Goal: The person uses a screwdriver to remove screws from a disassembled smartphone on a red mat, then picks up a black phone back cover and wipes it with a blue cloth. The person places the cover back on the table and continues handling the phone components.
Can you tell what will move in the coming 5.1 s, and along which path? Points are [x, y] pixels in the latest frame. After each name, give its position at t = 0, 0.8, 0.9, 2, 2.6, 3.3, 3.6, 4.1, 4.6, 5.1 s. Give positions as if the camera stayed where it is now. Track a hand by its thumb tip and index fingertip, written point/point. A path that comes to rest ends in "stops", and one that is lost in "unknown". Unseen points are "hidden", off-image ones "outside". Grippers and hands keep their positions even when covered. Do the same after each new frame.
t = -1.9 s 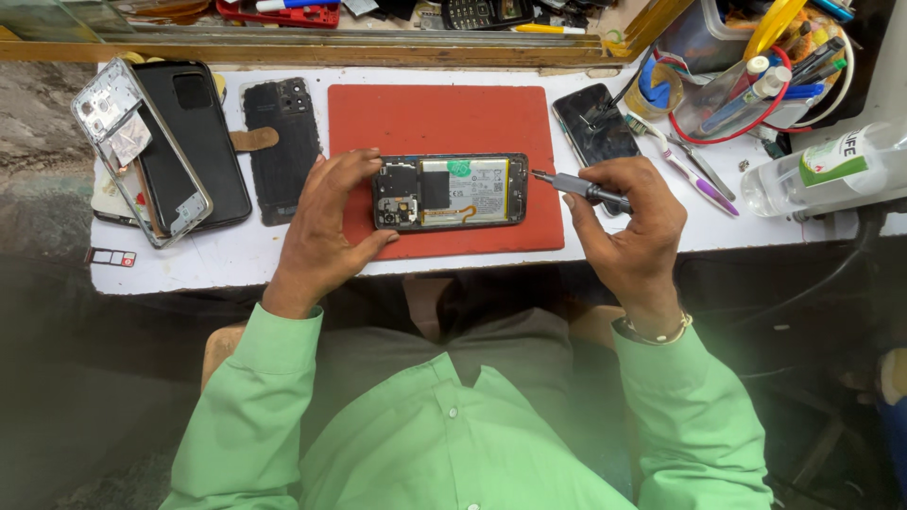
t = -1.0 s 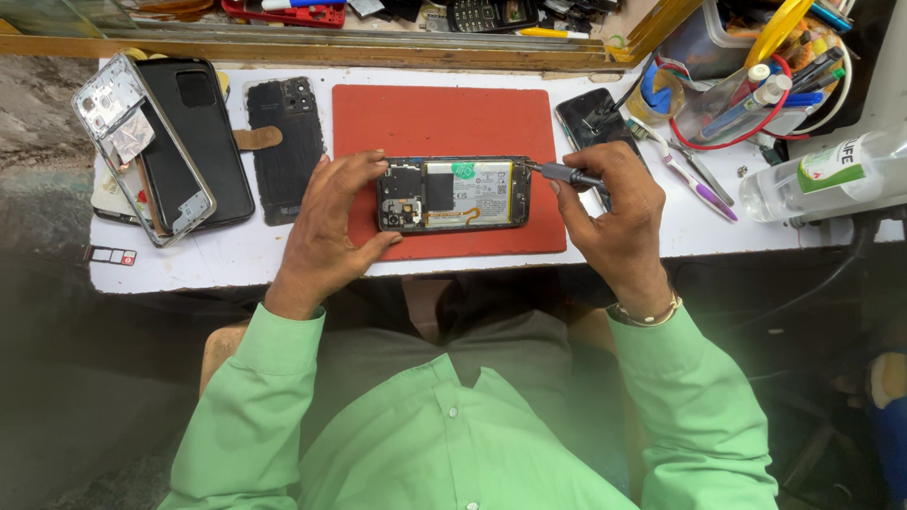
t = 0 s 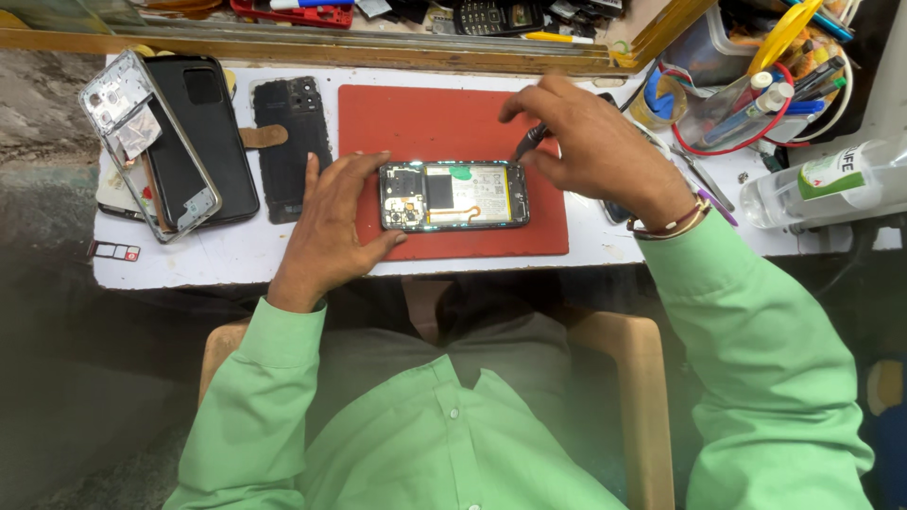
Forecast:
grey precision screwdriver: [533, 139] [534, 140] [538, 138] [533, 140] [529, 138] [579, 139] [614, 191] [510, 253] stops
left hand: [404, 241]/[383, 157] [405, 236]/[382, 155] [404, 235]/[382, 154] [454, 192]/[427, 108] [407, 98]/[389, 53] [398, 121]/[384, 124] [374, 156]/[359, 154] [445, 244]/[425, 238] [449, 249]/[431, 247] [456, 245]/[439, 232]
right hand: [518, 147]/[517, 119] [515, 155]/[520, 121] [517, 150]/[523, 118] [510, 137]/[525, 117] [524, 146]/[512, 119] [569, 142]/[588, 121] [620, 195]/[641, 184] [518, 264]/[533, 247] [515, 266]/[531, 249] [518, 261]/[536, 243]

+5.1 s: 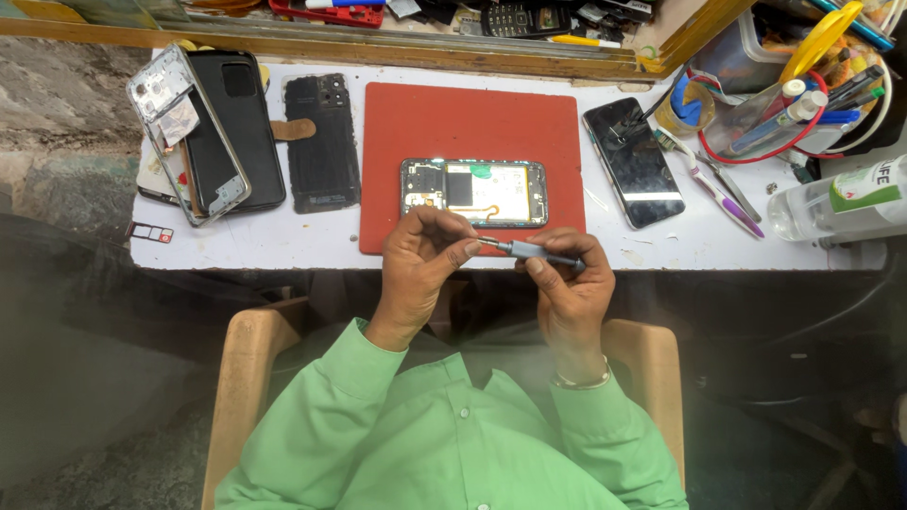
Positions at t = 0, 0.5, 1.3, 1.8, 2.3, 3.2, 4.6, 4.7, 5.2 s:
grey precision screwdriver: [530, 251] [616, 200] [591, 188] [582, 168] [567, 160] [571, 153] [545, 219] [517, 220] [492, 211]
left hand: [473, 244]/[457, 230] [429, 239]/[413, 159] [426, 241]/[409, 158] [427, 239]/[408, 157] [444, 215]/[416, 140] [518, 146]/[495, 62] [398, 198]/[379, 186] [412, 205]/[393, 193] [420, 197]/[398, 190]
right hand: [535, 263]/[554, 246] [607, 207]/[635, 182] [582, 194]/[598, 171] [562, 177]/[574, 151] [547, 167]/[552, 134] [547, 164]/[553, 138] [551, 226]/[569, 213] [526, 228]/[544, 214] [499, 221]/[518, 206]

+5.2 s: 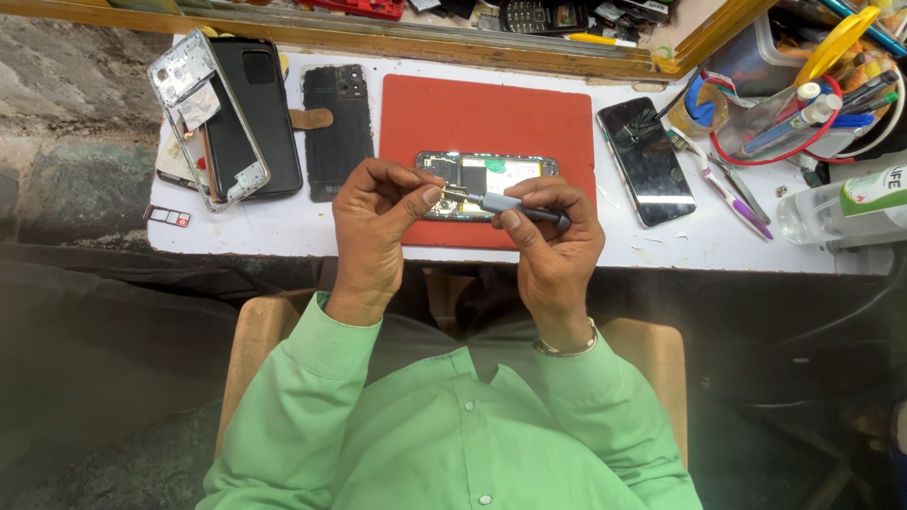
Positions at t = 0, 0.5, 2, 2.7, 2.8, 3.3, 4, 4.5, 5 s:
grey precision screwdriver: [505, 205] [499, 203] [544, 235] [533, 238] [536, 234] [523, 229] [545, 233] [550, 232] [551, 236]
left hand: [433, 190]/[411, 183] [432, 187]/[410, 178] [442, 235]/[433, 154] stops
right hand: [510, 216]/[530, 201] [499, 222]/[525, 215] [547, 244]/[567, 236] [534, 248]/[552, 237] [538, 244]/[555, 233] [524, 239]/[543, 228] [545, 242]/[565, 232] [550, 242]/[570, 232] [551, 245]/[573, 236]

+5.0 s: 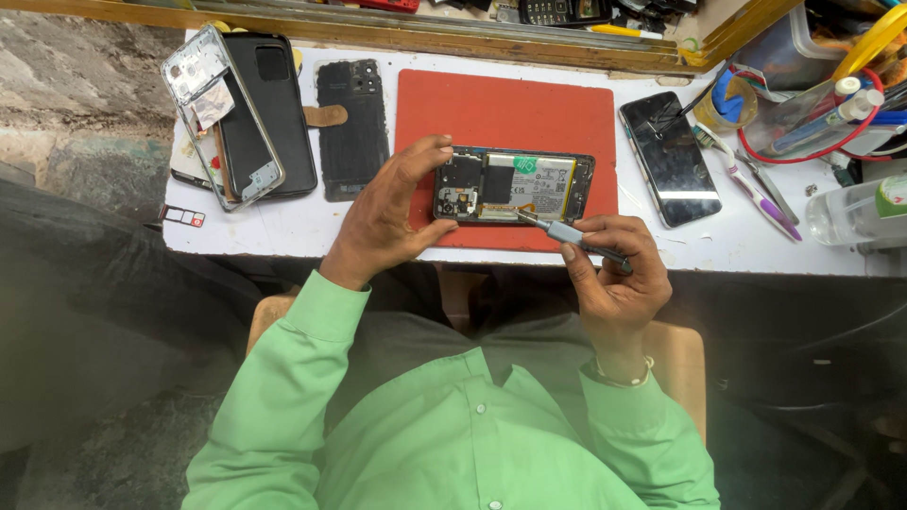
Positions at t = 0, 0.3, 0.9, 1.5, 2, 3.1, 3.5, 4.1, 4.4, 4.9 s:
grey precision screwdriver: [568, 235] [568, 235] [528, 243] [524, 236] [522, 233] [496, 220] [490, 217] [482, 211] [466, 197] [453, 181]
left hand: [455, 232]/[447, 154] [455, 233]/[445, 153] [458, 234]/[445, 151] [460, 236]/[449, 155] [462, 236]/[449, 155] [467, 237]/[453, 154] [467, 237]/[453, 154] [466, 235]/[453, 151] [460, 226]/[451, 144] [457, 207]/[429, 114]
right hand: [568, 245]/[591, 236] [567, 245]/[588, 237] [533, 256]/[546, 246] [523, 248]/[538, 238] [522, 245]/[538, 233] [497, 229]/[510, 214] [492, 227]/[502, 209] [482, 221]/[488, 203] [459, 201]/[466, 186] [442, 179]/[434, 149]

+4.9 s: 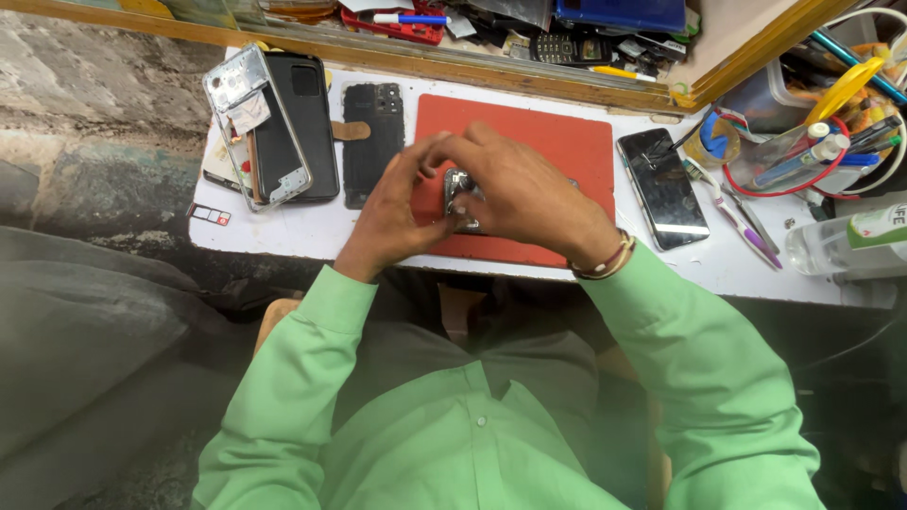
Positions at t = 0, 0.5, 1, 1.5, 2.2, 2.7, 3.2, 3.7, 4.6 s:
grey precision screwdriver: [462, 198] [454, 180] [463, 166] [529, 175] [612, 187] [631, 232] [651, 182] [639, 183] [631, 187]
left hand: [462, 225]/[442, 137] [447, 194]/[404, 100] [455, 160]/[427, 85] [442, 163]/[428, 112] [466, 234]/[452, 159] [480, 265]/[478, 209] [416, 324]/[416, 316] [378, 302]/[375, 294] [385, 211]/[383, 188]
right hand: [452, 196]/[446, 168] [426, 192]/[445, 160] [463, 178]/[454, 140] [456, 154]/[453, 126] [629, 186]/[628, 180] [651, 237]/[651, 226] [655, 202]/[662, 195] [645, 208]/[650, 203] [638, 196]/[642, 194]

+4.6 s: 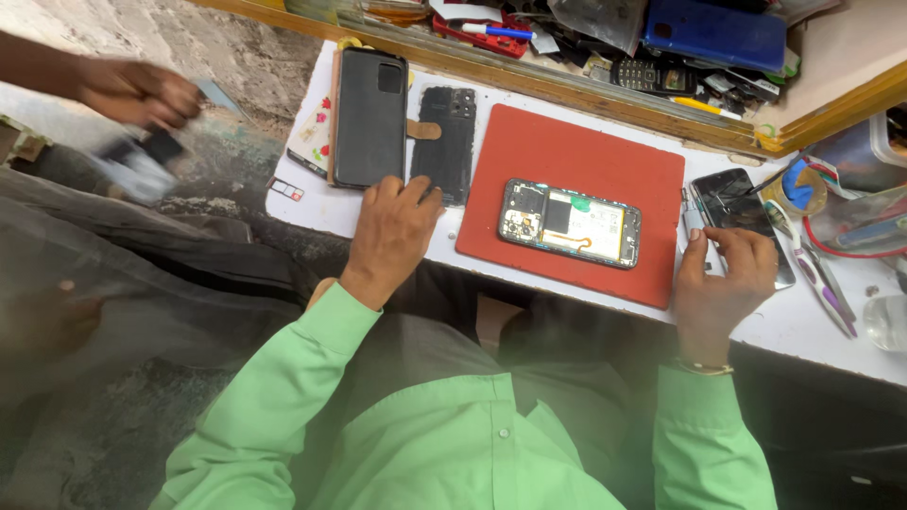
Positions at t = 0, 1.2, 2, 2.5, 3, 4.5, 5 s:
silver phone midframe: [156, 142] [199, 87] [593, 197] [574, 165] [591, 169] [391, 80] [278, 86]
left hand: [438, 212]/[439, 190] [172, 131]/[167, 116] [558, 172]/[556, 151] [499, 152]/[510, 119] [515, 161]/[531, 148] [347, 138]/[337, 123] [269, 160]/[248, 144]
right hand: [700, 238]/[704, 236] [574, 264]/[584, 251] [673, 208]/[638, 201] [655, 186]/[621, 183] [616, 241]/[617, 219] [596, 280]/[607, 265] [657, 273]/[670, 266]

